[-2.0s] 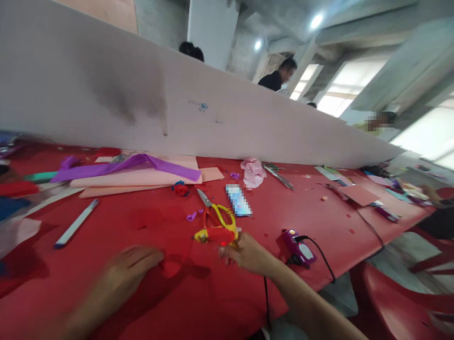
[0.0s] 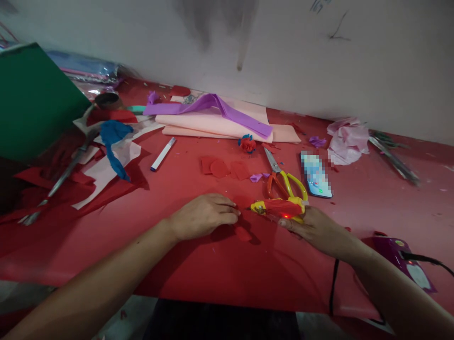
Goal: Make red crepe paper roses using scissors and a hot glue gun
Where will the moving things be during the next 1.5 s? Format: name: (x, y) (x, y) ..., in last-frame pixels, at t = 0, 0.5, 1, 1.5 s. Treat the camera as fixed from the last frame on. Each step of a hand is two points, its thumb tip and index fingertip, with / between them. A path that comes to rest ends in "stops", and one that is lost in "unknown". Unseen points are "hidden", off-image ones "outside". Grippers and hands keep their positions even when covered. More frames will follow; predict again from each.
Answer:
red and yellow hot glue gun: (280, 208) (305, 219) (329, 229) (351, 239)
left hand: (230, 220)/(236, 224) (230, 221)/(236, 224) (227, 220)/(236, 224) (224, 211)/(239, 216)

